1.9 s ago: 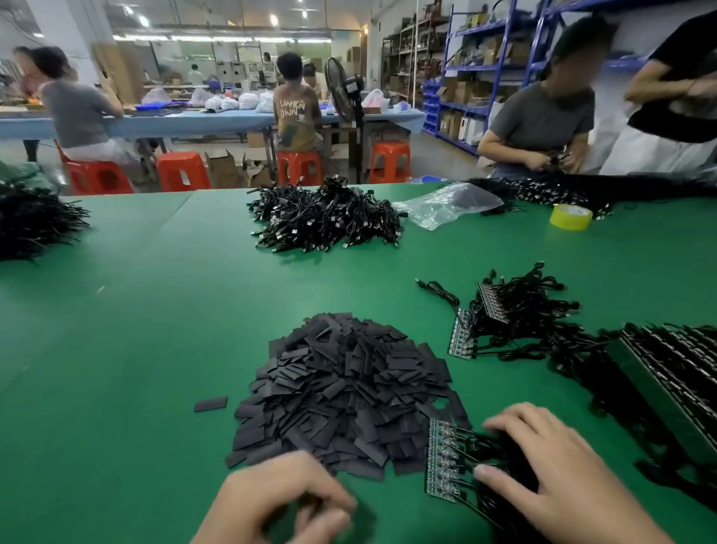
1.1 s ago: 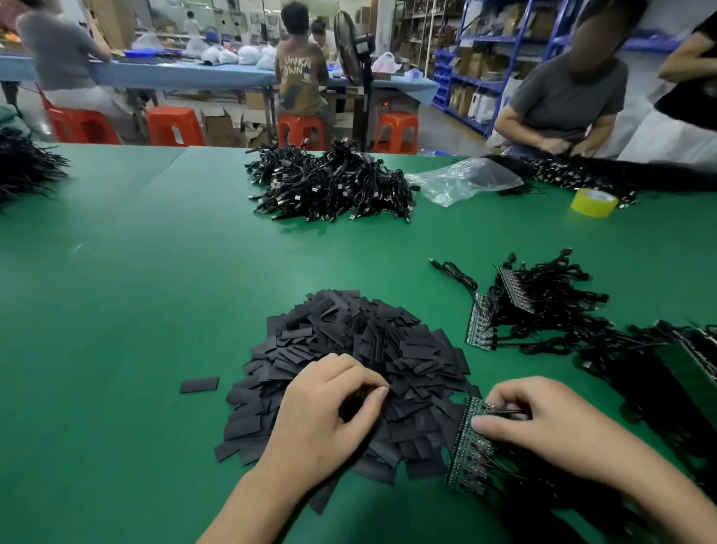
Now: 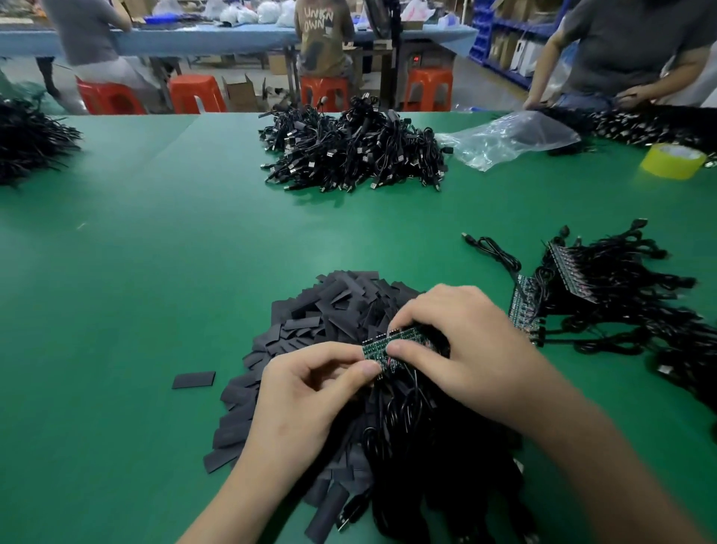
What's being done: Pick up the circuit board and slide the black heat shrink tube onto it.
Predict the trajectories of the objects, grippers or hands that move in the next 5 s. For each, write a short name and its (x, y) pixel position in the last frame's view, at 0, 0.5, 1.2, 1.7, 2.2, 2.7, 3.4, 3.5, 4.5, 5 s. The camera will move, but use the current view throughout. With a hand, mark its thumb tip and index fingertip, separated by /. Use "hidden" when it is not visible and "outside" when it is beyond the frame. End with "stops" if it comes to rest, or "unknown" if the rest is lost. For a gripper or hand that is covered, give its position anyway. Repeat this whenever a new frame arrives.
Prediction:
strip of circuit boards with black cables: (401, 348) (423, 344) (429, 361) (442, 367) (470, 387) (473, 398) hidden hidden hidden hidden
small circuit board with USB cable: hidden hidden (392, 357) (400, 354) (398, 341) (520, 182) (399, 357) (401, 360) (401, 354) (395, 374)
black heat shrink tube: hidden hidden hidden hidden hidden hidden (372, 373) (375, 374) (367, 351) (386, 373)
left hand: (378, 369)/(378, 359) (404, 345)/(400, 340) (394, 361)/(398, 363) (402, 357)/(412, 357) (400, 351)/(401, 347) (369, 382)/(352, 367) (371, 383)/(375, 358) (375, 382)/(379, 358) (363, 361)/(363, 344) (378, 378)/(379, 355)
right hand: (386, 343)/(386, 335) (406, 334)/(414, 338) (401, 351)/(404, 356) (409, 350)/(412, 354) (425, 339)/(406, 343) (535, 229)/(518, 268) (399, 365)/(399, 366) (403, 364)/(400, 371) (420, 348)/(438, 387) (410, 365)/(425, 400)

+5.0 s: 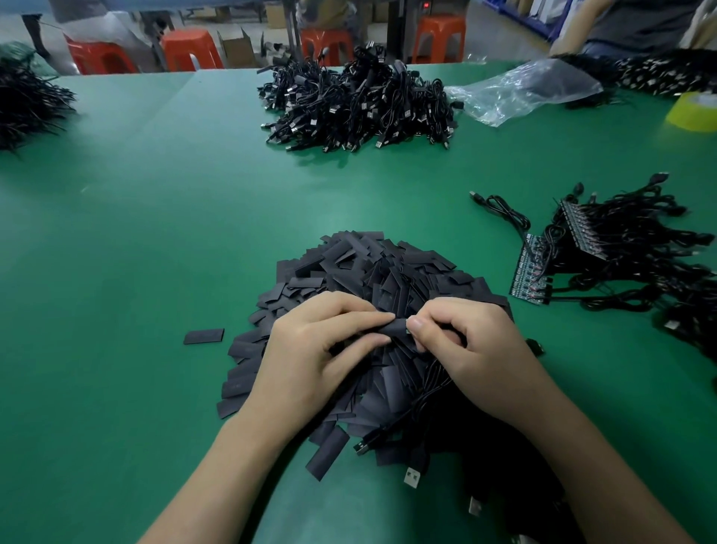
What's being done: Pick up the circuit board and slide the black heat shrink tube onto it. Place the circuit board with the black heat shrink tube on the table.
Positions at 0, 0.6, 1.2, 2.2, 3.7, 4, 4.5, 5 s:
small circuit board with USB cable: (399, 328) (397, 325) (399, 321) (394, 309) (583, 184) (458, 127) (405, 209) (407, 210)
black heat shrink tube: (390, 328) (388, 325) (387, 323) (391, 308) (584, 182) (459, 124) (407, 209) (410, 210)
left hand: (382, 332)/(383, 310) (380, 326)/(381, 306) (383, 327)/(380, 307) (369, 313)/(362, 296) (498, 331)/(489, 332) (377, 229)/(369, 228) (326, 215)/(333, 210) (439, 304)/(434, 299)
right hand: (413, 319)/(428, 352) (415, 323)/(418, 351) (420, 318)/(422, 332) (418, 310)/(425, 331) (537, 249)/(519, 249) (483, 265)/(466, 241) (446, 305)/(438, 303) (446, 313)/(452, 309)

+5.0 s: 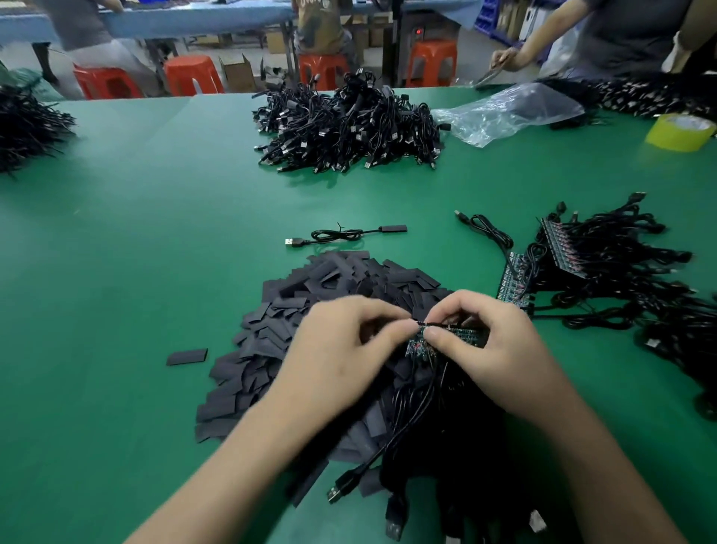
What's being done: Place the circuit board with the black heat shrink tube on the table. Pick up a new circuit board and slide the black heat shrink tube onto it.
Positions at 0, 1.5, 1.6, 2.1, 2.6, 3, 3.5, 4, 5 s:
strip of circuit boards with black cables: (446, 341) (535, 349) (515, 348) hidden hidden hidden (526, 351) stops
small circuit board with USB cable: (414, 342) (370, 335) (370, 338) (371, 322) (458, 245) (432, 283) (425, 306) (406, 321) (392, 344)
black heat shrink tube: hidden hidden hidden hidden hidden hidden (387, 337) (374, 328) (379, 337)
left hand: (416, 324)/(413, 320) (372, 328)/(386, 331) (372, 333)/(386, 335) (380, 330)/(374, 322) (414, 365)/(395, 351) (408, 376)/(404, 359) (378, 347)/(379, 318) (366, 336)/(368, 320) (368, 334)/(376, 317)
right hand: (425, 333)/(429, 329) (509, 317)/(507, 335) (485, 333)/(494, 337) (422, 311)/(410, 325) (468, 257)/(462, 286) (432, 294)/(421, 323) (408, 336)/(409, 351) (417, 323)/(430, 364) (398, 345)/(438, 376)

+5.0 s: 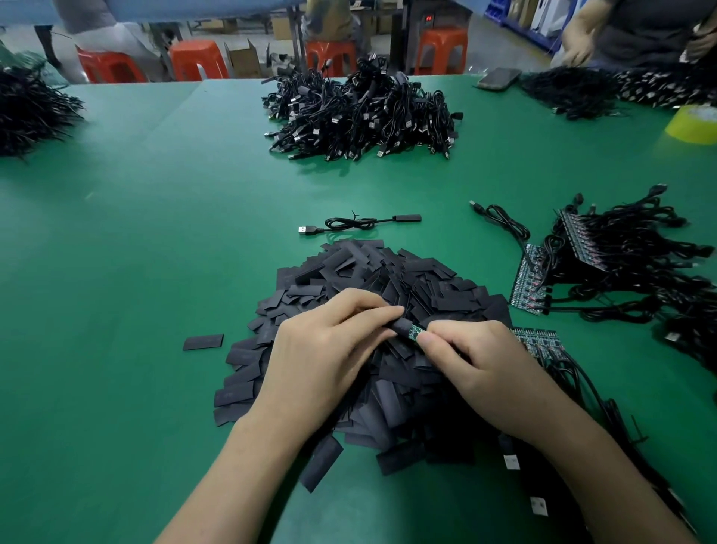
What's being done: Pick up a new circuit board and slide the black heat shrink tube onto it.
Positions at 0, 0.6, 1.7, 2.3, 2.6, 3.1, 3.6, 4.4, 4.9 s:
small circuit board with USB cable: (412, 332) (414, 326) (416, 329) (413, 335) (417, 328) (411, 332) (406, 312) (476, 244) (396, 206)
black heat shrink tube: (399, 325) (396, 325) (404, 330) (407, 335) (404, 331) (406, 333) (403, 311) (476, 240) (398, 206)
left hand: (388, 322)/(395, 305) (392, 325)/(393, 307) (405, 330)/(406, 312) (407, 337)/(410, 315) (404, 333)/(405, 312) (408, 334)/(408, 316) (393, 316)/(377, 291) (477, 349)/(462, 364) (345, 211)/(333, 205)
right hand: (419, 333)/(458, 365) (428, 327)/(428, 342) (426, 330)/(425, 341) (421, 340)/(421, 345) (429, 330)/(433, 349) (428, 332)/(432, 352) (430, 319)/(426, 340) (492, 277)/(461, 278) (545, 263)/(520, 265)

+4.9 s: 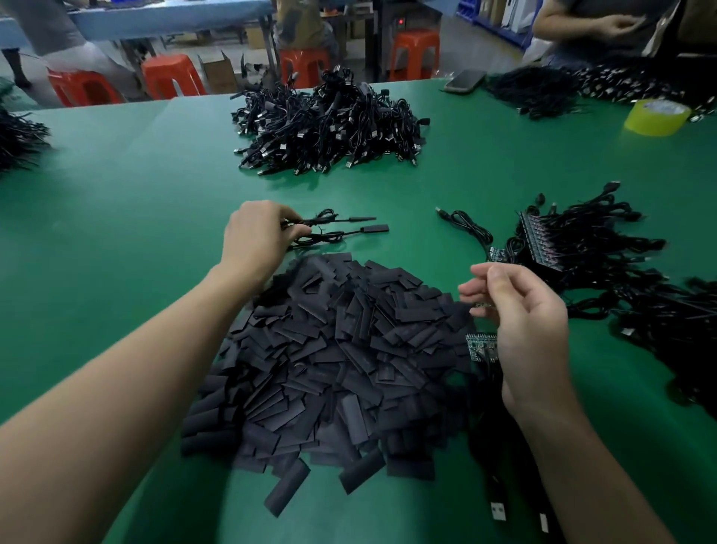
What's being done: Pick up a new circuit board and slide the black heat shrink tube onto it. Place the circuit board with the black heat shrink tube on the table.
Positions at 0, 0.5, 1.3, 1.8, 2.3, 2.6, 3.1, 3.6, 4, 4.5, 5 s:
strip of circuit boards with black cables: (486, 348) (485, 349) (413, 369) (408, 370) (432, 366) (467, 348) (418, 389) (543, 368) (495, 336) (475, 359) (475, 359)
small circuit board with USB cable: (361, 219) (344, 210) stops
black heat shrink tube: (363, 219) (345, 210) stops
small circuit board with USB cable: hidden hidden (398, 363) (392, 363) (394, 360) (396, 357) (392, 351) (299, 311) (308, 313) (343, 321) (393, 291)
left hand: (310, 227)/(299, 222) (393, 309)/(387, 297) (402, 361)/(406, 363) (391, 362)/(398, 366) (398, 351)/(405, 354) (397, 352)/(399, 358) (392, 345)/(392, 352) (294, 307)/(314, 302) (309, 302)/(324, 307) (342, 322)/(339, 328) (363, 347)/(371, 342)
right hand: (497, 271)/(473, 274) (474, 333)/(482, 334) (410, 356)/(419, 333) (405, 354)/(421, 329) (435, 343)/(442, 318) (486, 312)/(479, 291) (436, 366)/(443, 333) (507, 307)/(499, 280) (482, 329)/(491, 305) (364, 358)/(348, 367) (396, 309)/(387, 339)

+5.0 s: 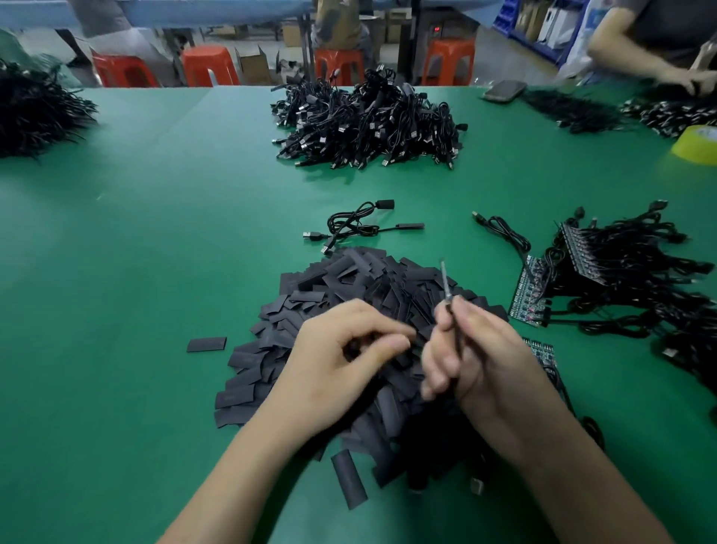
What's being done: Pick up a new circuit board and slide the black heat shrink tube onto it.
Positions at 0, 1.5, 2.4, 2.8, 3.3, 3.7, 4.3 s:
small circuit board with USB cable: (446, 283) (437, 297) (409, 349) (412, 351) (414, 351) (411, 347) (408, 333)
black heat shrink tube: hidden (372, 310) (376, 342) (379, 344) (384, 347) (389, 344) (384, 332)
left hand: (405, 337)/(412, 333) (381, 319)/(376, 295) (380, 346)/(384, 327) (382, 348)/(387, 329) (394, 356)/(395, 331) (401, 351)/(404, 330) (397, 337)/(397, 319)
right hand: (446, 301)/(437, 329) (454, 312)/(462, 346) (427, 351)/(448, 378) (424, 353)/(449, 384) (427, 349)/(450, 381) (425, 347)/(442, 372) (425, 336)/(429, 340)

